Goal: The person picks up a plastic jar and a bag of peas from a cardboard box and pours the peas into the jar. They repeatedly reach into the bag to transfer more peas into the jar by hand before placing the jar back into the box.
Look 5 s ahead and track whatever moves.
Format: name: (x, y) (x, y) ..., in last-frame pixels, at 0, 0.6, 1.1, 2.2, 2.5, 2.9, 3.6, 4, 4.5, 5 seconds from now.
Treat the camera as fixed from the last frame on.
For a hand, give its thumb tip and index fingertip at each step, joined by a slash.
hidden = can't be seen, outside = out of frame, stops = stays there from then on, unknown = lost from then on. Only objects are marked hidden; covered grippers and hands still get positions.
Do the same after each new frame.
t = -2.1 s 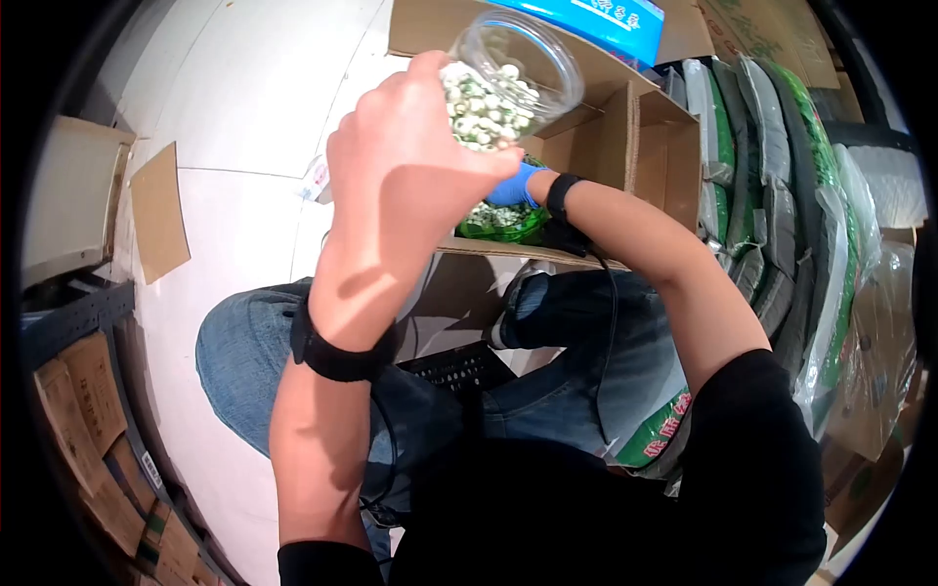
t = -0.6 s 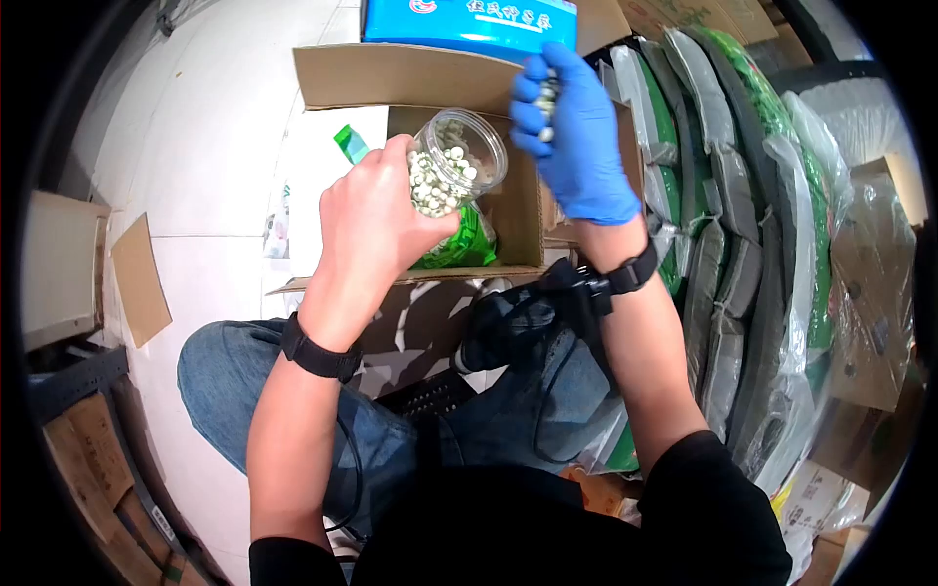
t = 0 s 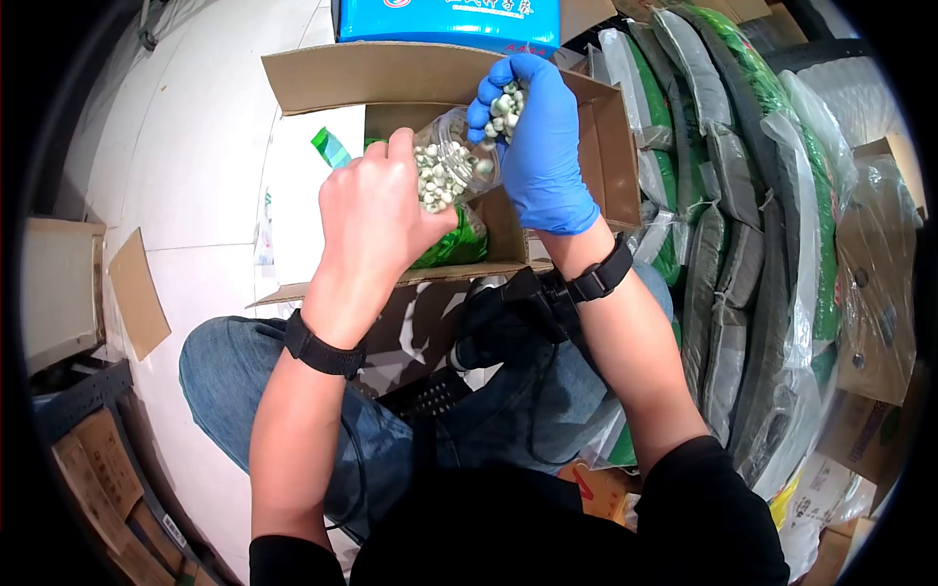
clear plastic jar: (450, 164) (437, 167) (430, 164) (297, 142) (314, 132) (357, 123) (427, 156) (445, 162) (439, 164) (437, 164)
handful of coated peas: hidden hidden hidden hidden hidden hidden (528, 88) (479, 93) (472, 97) (474, 103)
left hand: (432, 197)/(403, 151) (423, 200)/(393, 154) (421, 201)/(384, 148) (308, 187)/(254, 146) (325, 180)/(270, 137) (362, 175)/(307, 127) (423, 200)/(384, 142) (437, 203)/(400, 138) (428, 206)/(392, 139) (423, 205)/(389, 138)
right hand: (518, 59)/(492, 75) (513, 63)/(472, 82) (503, 69)/(441, 76) (385, 239)/(381, 216) (392, 222)/(406, 216) (391, 210)/(397, 200) (523, 30)/(506, 55) (489, 32)/(465, 61) (478, 37)/(456, 70) (474, 46)/(457, 78)

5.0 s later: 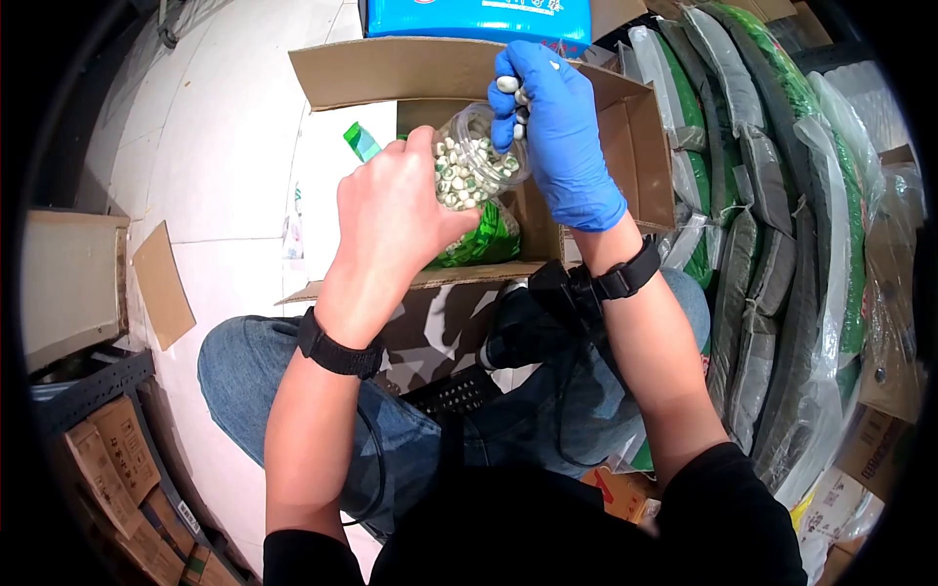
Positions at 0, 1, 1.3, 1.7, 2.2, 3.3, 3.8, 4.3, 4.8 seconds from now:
clear plastic jar: (475, 163) (471, 160) (471, 160) (470, 161) (446, 170) (420, 217) (368, 159) (321, 152) (321, 136)
right hand: (516, 42)/(498, 75) (526, 48)/(507, 78) (523, 47)/(503, 72) (527, 46)/(494, 68) (505, 56)/(481, 75) (434, 112)/(435, 92) (498, 95)/(487, 90) (430, 221)/(431, 204) (424, 225)/(436, 220)

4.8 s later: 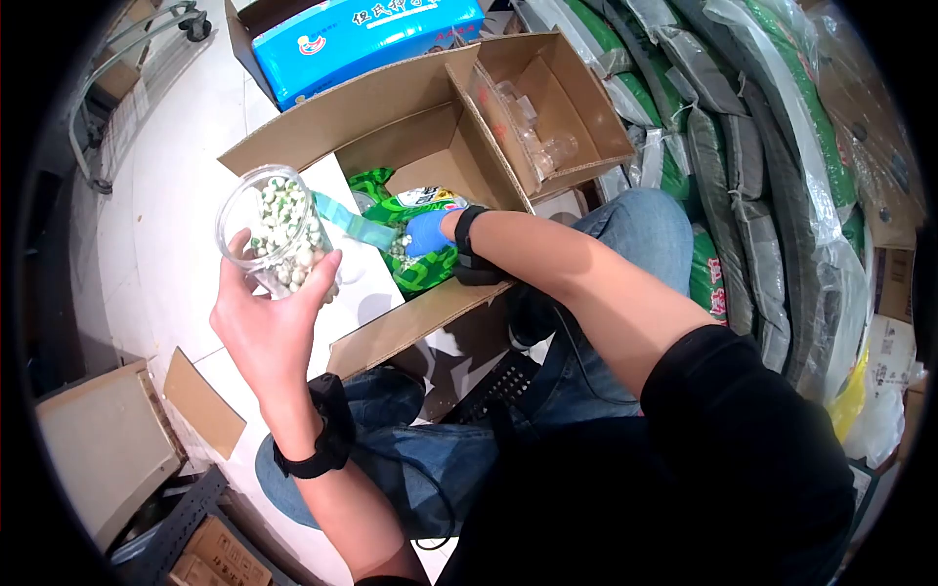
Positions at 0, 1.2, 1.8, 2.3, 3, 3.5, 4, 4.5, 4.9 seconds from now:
clear plastic jar: (278, 231) (434, 179) (429, 191) (428, 189) (412, 171) (358, 167) (330, 175) (350, 168) (346, 166)
handful of coated peas: hidden (461, 85) (451, 118) (456, 134) hidden hidden hidden hidden hidden
left hand: (327, 252)/(253, 232) (456, 218)/(392, 178) (451, 218)/(400, 187) (443, 222)/(385, 179) (450, 206)/(380, 167) (394, 195)/(313, 167) (380, 208)/(294, 180) (406, 193)/(327, 156) (405, 194)/(325, 159)
right hand: (406, 250)/(416, 241) (447, 23)/(432, 61) (437, 64)/(421, 95) (441, 77)/(424, 101) (490, 18)/(459, 40) (390, 187)/(377, 185) (410, 241)/(396, 234) (403, 225)/(406, 223) (412, 221)/(406, 209)

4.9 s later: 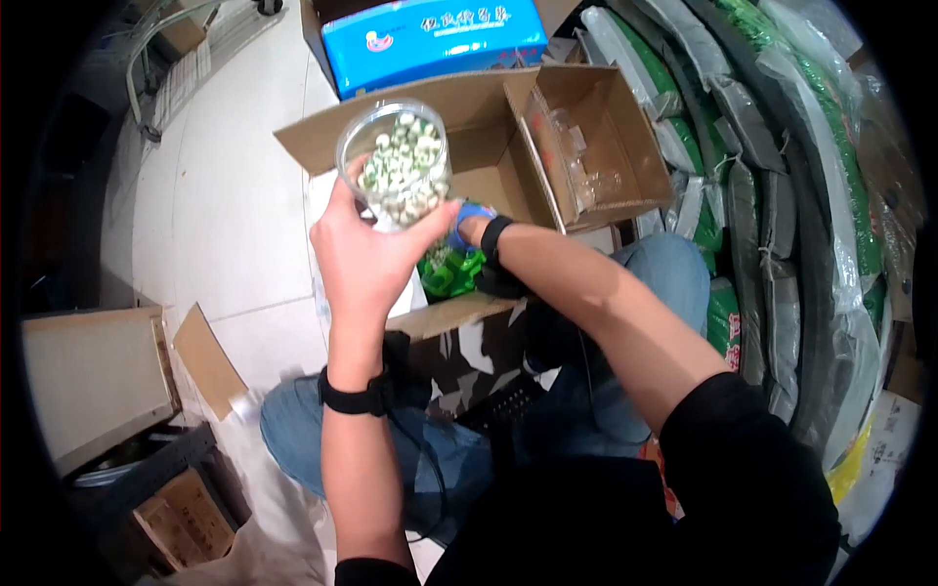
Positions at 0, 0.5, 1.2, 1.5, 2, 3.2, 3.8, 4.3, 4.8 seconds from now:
clear plastic jar: (397, 164) (407, 181) (477, 201) (472, 202) (469, 202) (369, 179) (311, 222) (363, 231) (533, 234)
handful of coated peas: hidden hidden (485, 136) (482, 147) (488, 169) hidden hidden hidden hidden
left hand: (448, 200)/(378, 153) (449, 222)/(380, 174) (492, 238)/(445, 191) (487, 239)/(439, 191) (488, 237)/(439, 194) (419, 207)/(353, 168) (344, 237)/(285, 206) (355, 216)/(282, 181) (454, 106)/(447, 104)
right hand: (449, 229)/(446, 217) (452, 128)/(461, 147) (459, 79)/(448, 107) (458, 80)/(450, 115) (450, 89)/(446, 133) (569, 21)/(478, 17) (555, 102)/(515, 48) (410, 254)/(440, 149) (546, 269)/(503, 173)

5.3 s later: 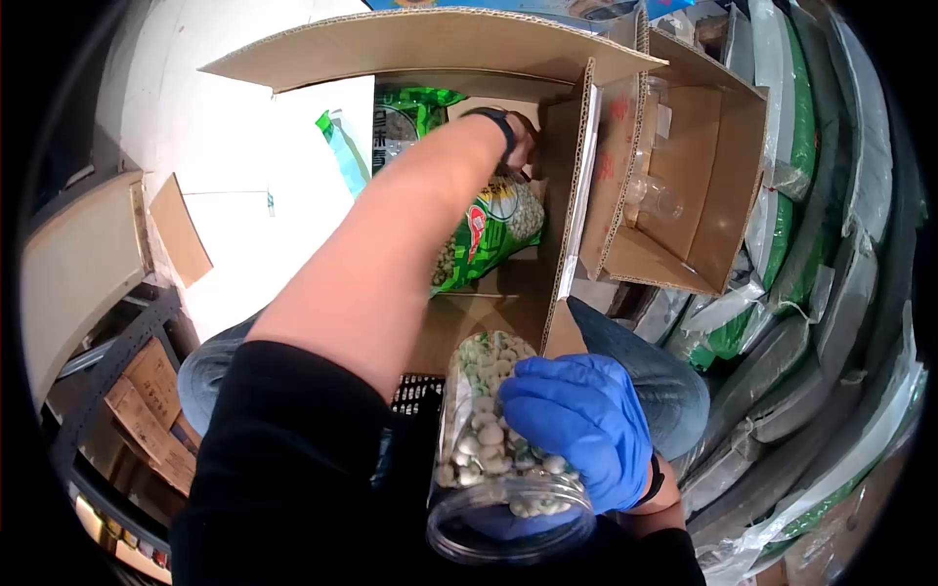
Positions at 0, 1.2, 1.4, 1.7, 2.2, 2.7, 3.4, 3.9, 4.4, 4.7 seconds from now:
clear plastic jar: (501, 447) hidden hidden (710, 409) (711, 436) (775, 540) (228, 392) (124, 439) (126, 402) (161, 264)
left hand: (509, 165)/(520, 160) (522, 198)/(520, 192) (519, 196)/(516, 188) (517, 191)/(512, 184) (515, 192)/(508, 183) (531, 178)/(501, 151) (288, 432)/(209, 361) (174, 484)/(124, 416) (197, 459)/(127, 377) (204, 297)/(156, 234)

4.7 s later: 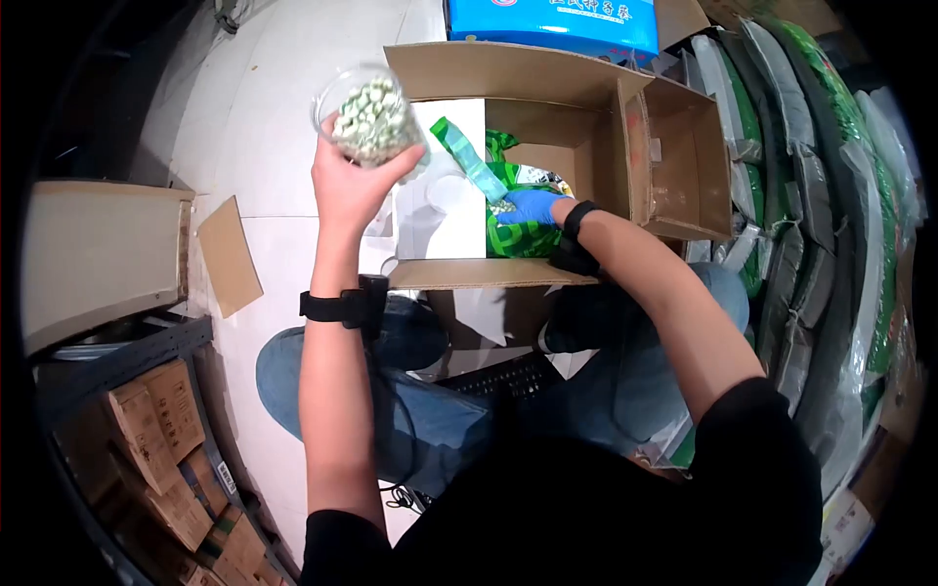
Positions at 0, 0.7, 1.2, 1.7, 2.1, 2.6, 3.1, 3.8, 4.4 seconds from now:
clear plastic jar: (371, 122) (379, 173) (386, 180) (390, 149) (443, 144) (535, 176) (579, 175) (578, 166) (577, 162)
handful of coated peas: hidden hidden hidden hidden hidden (630, 128) (608, 99) (618, 134) (611, 144)
left hand: (417, 145)/(363, 109) (410, 193)/(375, 152) (416, 199)/(376, 161) (429, 179)/(373, 133) (492, 188)/(439, 123) (537, 224)/(500, 166) (579, 218)/(536, 170) (574, 208)/(535, 161) (569, 205)/(534, 155)
right hand: (494, 216)/(495, 202) (495, 216)/(499, 205) (492, 215)/(496, 203) (495, 217)/(497, 216) (514, 186)/(521, 189) (604, 82)/(606, 98) (588, 76)/(582, 100) (612, 88)/(601, 107) (609, 94)/(593, 109)

